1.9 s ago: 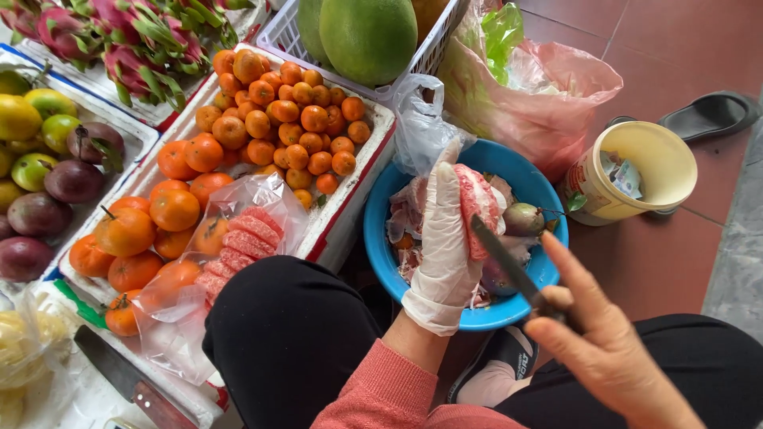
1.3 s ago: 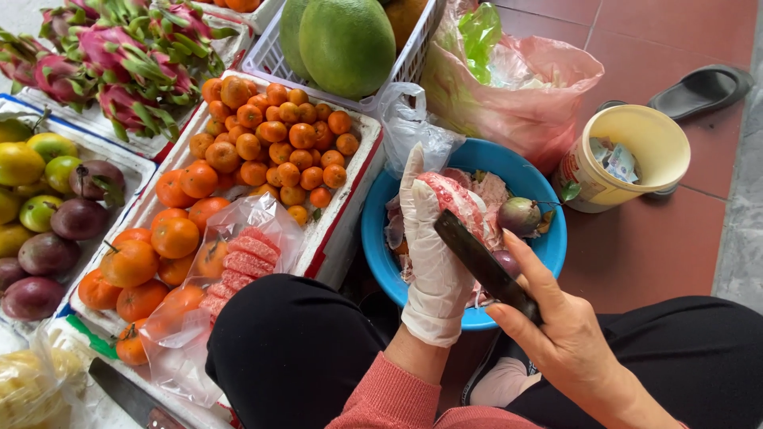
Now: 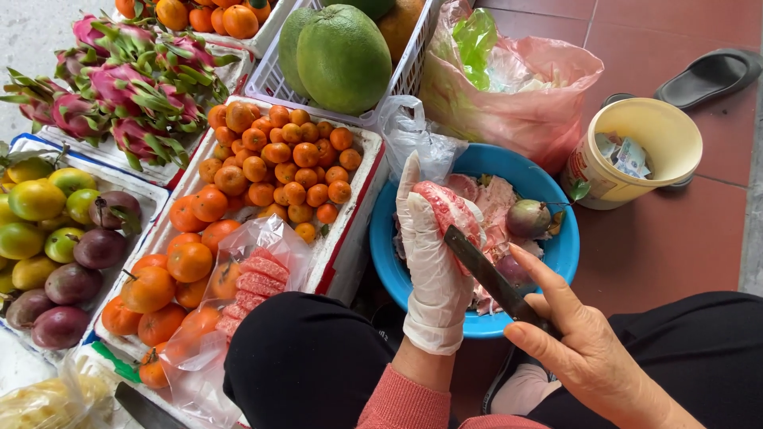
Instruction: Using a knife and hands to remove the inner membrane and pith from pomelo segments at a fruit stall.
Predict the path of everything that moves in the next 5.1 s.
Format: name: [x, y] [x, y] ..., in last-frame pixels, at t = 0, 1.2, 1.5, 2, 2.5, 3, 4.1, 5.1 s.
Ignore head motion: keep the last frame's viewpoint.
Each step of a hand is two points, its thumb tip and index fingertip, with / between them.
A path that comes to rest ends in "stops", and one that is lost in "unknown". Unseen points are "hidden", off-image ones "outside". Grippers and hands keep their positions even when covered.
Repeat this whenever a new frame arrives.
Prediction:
dark-bladed knife with wooden handle: [501, 286] [608, 222] [592, 238] [503, 293] [509, 301] [516, 295] [532, 299] [539, 277]
pink pomelo segment: [451, 218] [490, 249] [477, 241] [466, 241] [492, 250] [500, 255] [496, 250] [517, 279]
left hand: [417, 202]/[413, 161] [468, 209]/[489, 169] [451, 208]/[473, 162] [440, 228]/[447, 176] [461, 238]/[464, 181] [477, 249]/[472, 190] [478, 234]/[480, 175] [508, 257]/[518, 199]
right hand: [514, 327]/[515, 246] [656, 265]/[561, 209] [614, 264]/[590, 186] [527, 339]/[523, 246] [526, 348]/[520, 246] [537, 342]/[521, 244] [559, 353]/[541, 250] [574, 321]/[531, 254]

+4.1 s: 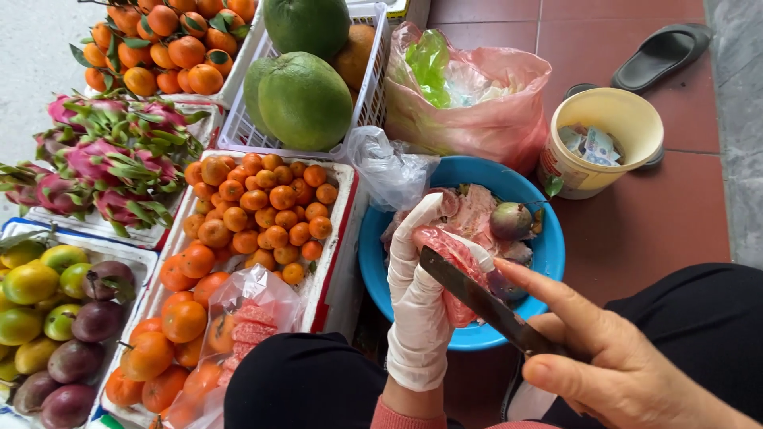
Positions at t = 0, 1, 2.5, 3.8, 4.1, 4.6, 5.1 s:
dark-bladed knife with wooden handle: [498, 313] [502, 291] [482, 289] hidden hidden hidden hidden
pink pomelo segment: [455, 272] [478, 298] outside [198, 349] [194, 396] [207, 413] [188, 426]
left hand: [433, 261]/[432, 200] [462, 280]/[469, 218] outside [219, 392]/[205, 396] [200, 416]/[188, 424] [185, 428]/outside [179, 428]/outside
right hand: [528, 365]/[501, 262] [539, 330]/[493, 268] [467, 263]/[479, 259] [219, 337]/[217, 302] [216, 383]/[211, 344] [204, 411]/[218, 371] [195, 397]/[201, 370]

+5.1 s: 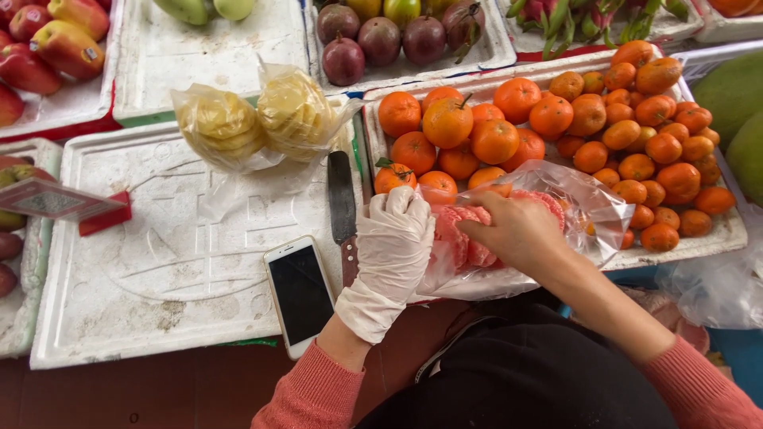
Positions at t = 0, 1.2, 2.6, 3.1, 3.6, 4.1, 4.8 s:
pink pomelo segment: [449, 238] hidden hidden [468, 248] stops
clear plastic bag of peeled pomelo segments: [522, 229] [490, 226] stops
left hand: [426, 220]/[418, 218] outside/[750, 378] outside outside outside outside outside
right hand: [459, 221]/[468, 203] outside outside outside outside outside outside

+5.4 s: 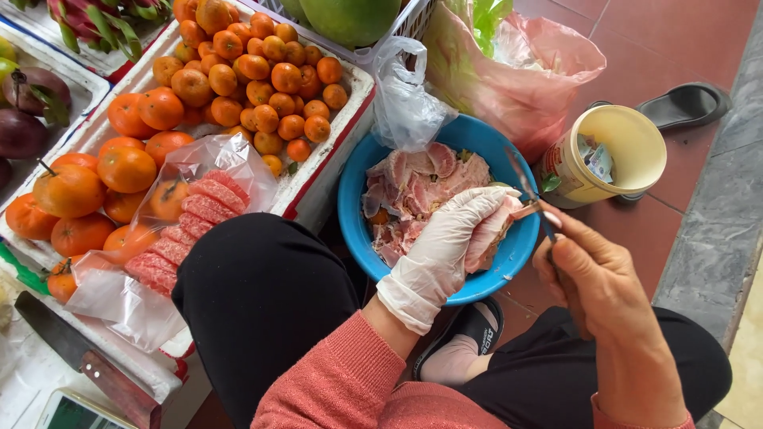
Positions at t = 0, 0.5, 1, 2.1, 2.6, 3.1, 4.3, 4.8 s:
dark-bladed knife with wooden handle: [551, 236] [568, 206] hidden [486, 279] stops
pink pomelo segment: [491, 232] [494, 244] [496, 243] [480, 221] [487, 227] [500, 218] [468, 212] [479, 224]
left hand: [510, 198]/[518, 193] [517, 213]/[532, 212] [503, 197]/[524, 215] [477, 177]/[481, 191] [489, 189]/[489, 195] [509, 202]/[511, 191] [463, 162]/[462, 171] [491, 188]/[492, 184]
right hand: [558, 242]/[541, 206] [583, 209]/[543, 200] [483, 218]/[480, 220] [494, 221]/[491, 214] [508, 219]/[501, 220] [521, 213]/[513, 220] [505, 222]/[508, 193] [542, 177]/[551, 179]

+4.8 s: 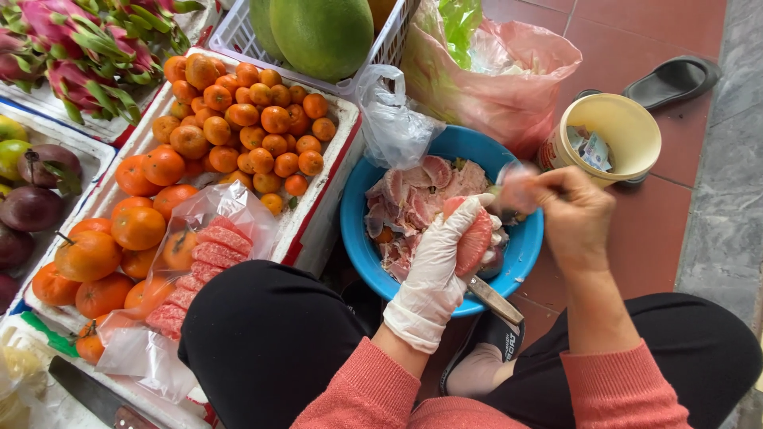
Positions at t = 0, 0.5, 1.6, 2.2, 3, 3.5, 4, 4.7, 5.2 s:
pink pomelo segment: [470, 237] [454, 218] [485, 209] [492, 216] [495, 224] [492, 229] [494, 233] [450, 217] [457, 225]
left hand: [476, 202]/[477, 196] [453, 181]/[440, 172] [458, 191]/[460, 181] [471, 198]/[470, 182] [506, 216]/[500, 195] [499, 212]/[495, 197] [497, 203]/[492, 192] [458, 184]/[442, 175] [466, 190]/[456, 180]
right hand: [527, 182]/[536, 182] [475, 223]/[476, 193] [510, 195]/[511, 188] [525, 191]/[520, 193] [518, 211]/[516, 207] [507, 210]/[509, 208] [513, 212]/[520, 215] [478, 243]/[498, 199] [521, 216]/[524, 210]

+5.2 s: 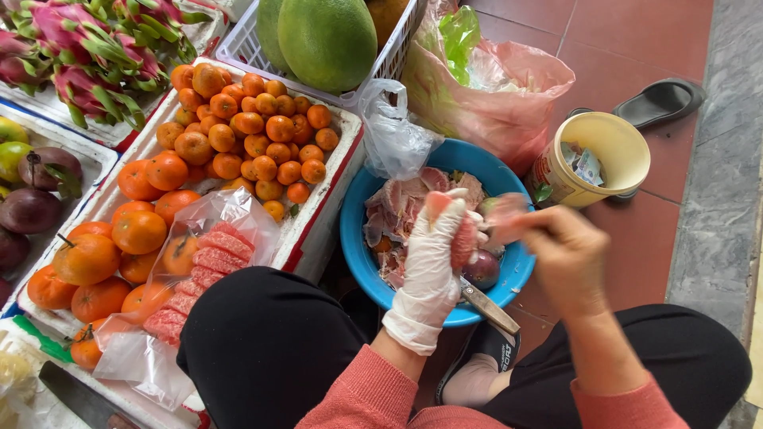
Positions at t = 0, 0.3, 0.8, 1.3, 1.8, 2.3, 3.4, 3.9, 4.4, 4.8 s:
pink pomelo segment: [458, 232] [445, 224] [460, 216] [471, 233] [473, 238] [472, 235] [469, 229] stops
left hand: [467, 199]/[457, 190] [423, 193]/[450, 181] [437, 196]/[456, 184] [467, 204]/[469, 196] [469, 212]/[471, 211] [461, 204]/[462, 199] [460, 197]/[460, 191] stops
right hand: [518, 225]/[522, 220] [523, 222]/[525, 220] [459, 222]/[472, 211] [481, 228]/[484, 221] [488, 236]/[491, 231] [486, 227]/[489, 224] [490, 227]/[491, 219] [498, 224]/[499, 226] [480, 234]/[485, 223] [494, 233]/[494, 232]

